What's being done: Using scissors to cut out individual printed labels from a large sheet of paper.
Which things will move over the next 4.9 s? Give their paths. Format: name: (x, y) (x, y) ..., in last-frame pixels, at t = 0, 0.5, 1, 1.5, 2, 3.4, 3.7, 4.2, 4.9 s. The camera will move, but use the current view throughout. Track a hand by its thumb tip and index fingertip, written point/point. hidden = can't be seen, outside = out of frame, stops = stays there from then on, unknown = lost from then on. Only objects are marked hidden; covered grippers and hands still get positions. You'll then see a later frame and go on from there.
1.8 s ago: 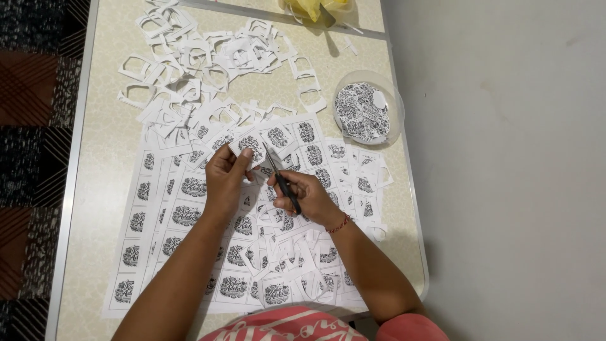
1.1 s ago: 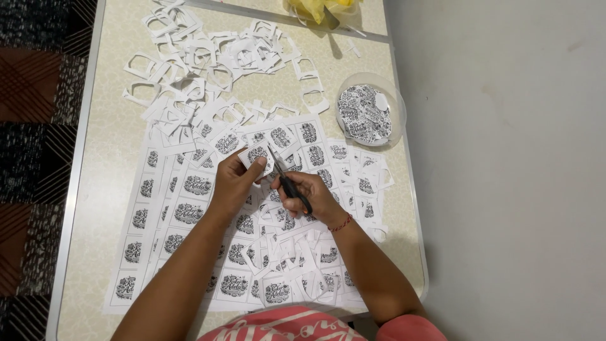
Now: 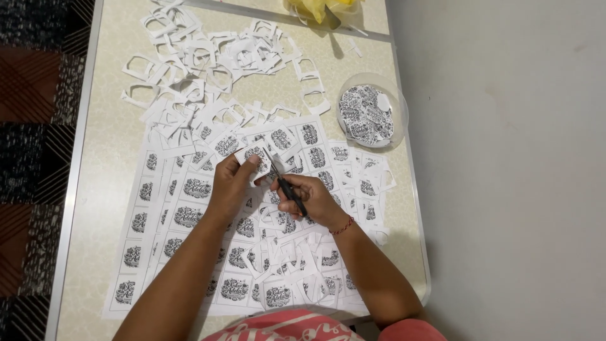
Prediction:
black scissors with orange-lined handles: (285, 185) (285, 184) (284, 187) (295, 159) (296, 169) (292, 170) stops
small printed paper label: (254, 158) (258, 162) (244, 154) (260, 136) (264, 147) (267, 147) (271, 150) (273, 153) (266, 152)
left hand: (249, 159)/(251, 171) (255, 162)/(256, 179) (245, 151)/(253, 160) (260, 135)/(264, 144) (267, 142)/(269, 155) (268, 141)/(271, 154) (274, 146)/(271, 162) (275, 149)/(274, 164) (274, 145)/(268, 158)
right hand: (278, 208)/(274, 190) (278, 209)/(274, 189) (276, 212)/(271, 189) (279, 175)/(281, 158) (288, 194)/(284, 177) (286, 187)/(283, 182) (285, 187)/(283, 181) (282, 186)/(282, 182) (279, 186)/(280, 181)

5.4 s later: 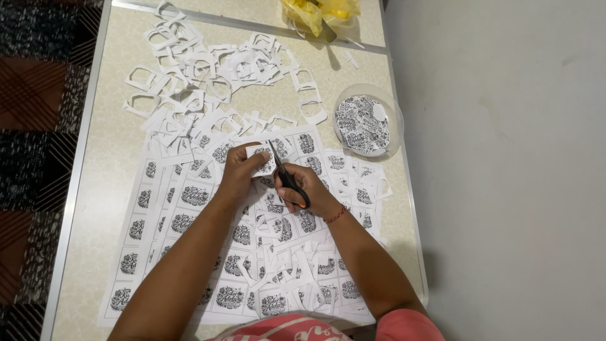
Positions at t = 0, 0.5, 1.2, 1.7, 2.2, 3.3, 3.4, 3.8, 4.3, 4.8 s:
small printed paper label: (262, 158) (267, 156) (264, 150) (264, 154) (265, 154) (263, 151) (262, 150) stops
left hand: (270, 154)/(262, 163) (267, 153)/(264, 158) (262, 147)/(263, 150) (272, 149)/(271, 154) (272, 151)/(271, 156) (270, 148)/(269, 150) stops

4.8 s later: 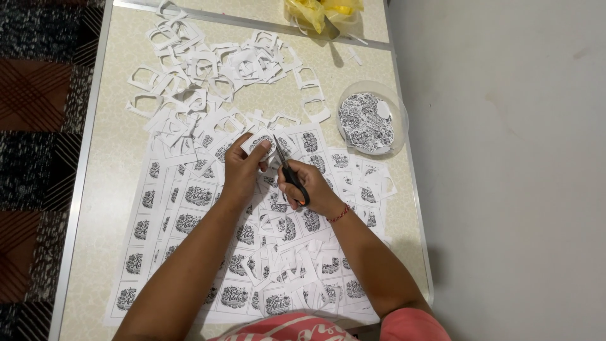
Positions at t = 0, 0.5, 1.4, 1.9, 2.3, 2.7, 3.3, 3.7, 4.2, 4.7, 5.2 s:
left hand: (267, 144)/(267, 148) (264, 140)/(262, 150) (265, 142)/(263, 151) (268, 145)/(266, 153) (266, 142)/(264, 152) (263, 140)/(262, 149) (262, 141)/(264, 148) (262, 142)/(262, 149) (262, 142)/(261, 155) stops

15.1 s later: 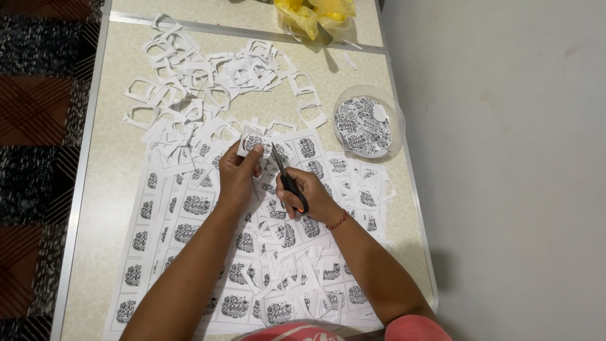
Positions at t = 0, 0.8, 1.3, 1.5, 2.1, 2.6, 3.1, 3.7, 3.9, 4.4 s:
black scissors with orange-lined handles: (286, 178) (288, 176) (299, 168) (311, 165) (331, 156) (329, 153) (326, 153) (309, 161) (310, 164) (307, 166)
small printed paper label: (255, 145) (259, 148) (272, 154) (286, 153) hidden hidden hidden hidden hidden hidden
white paper border offcut: hidden hidden hidden (265, 155) (216, 147) hidden hidden hidden hidden hidden
small printed paper label: (217, 161) (217, 161) (217, 161) (217, 161) hidden hidden (220, 156) (262, 148) (275, 159) (270, 157)
large sheet of printed labels: (239, 241) (239, 241) (239, 241) (239, 241) (239, 241) (257, 241) (244, 239) stops
left hand: (261, 147)/(259, 156) (264, 151)/(260, 160) (275, 157)/(267, 173) (278, 154)/(274, 163) (215, 139)/(227, 151) (245, 151)/(246, 153) (216, 165)/(212, 137) (259, 155)/(258, 146) (277, 163)/(273, 161) (272, 158)/(269, 157)
right hand: (276, 195)/(277, 193) (276, 191)/(278, 191) (286, 179)/(280, 161) (296, 169)/(295, 149) (323, 153)/(329, 136) (321, 151)/(322, 139) (316, 151)/(318, 139) (295, 165)/(297, 150) (296, 167)/(296, 151) (293, 172)/(292, 148)

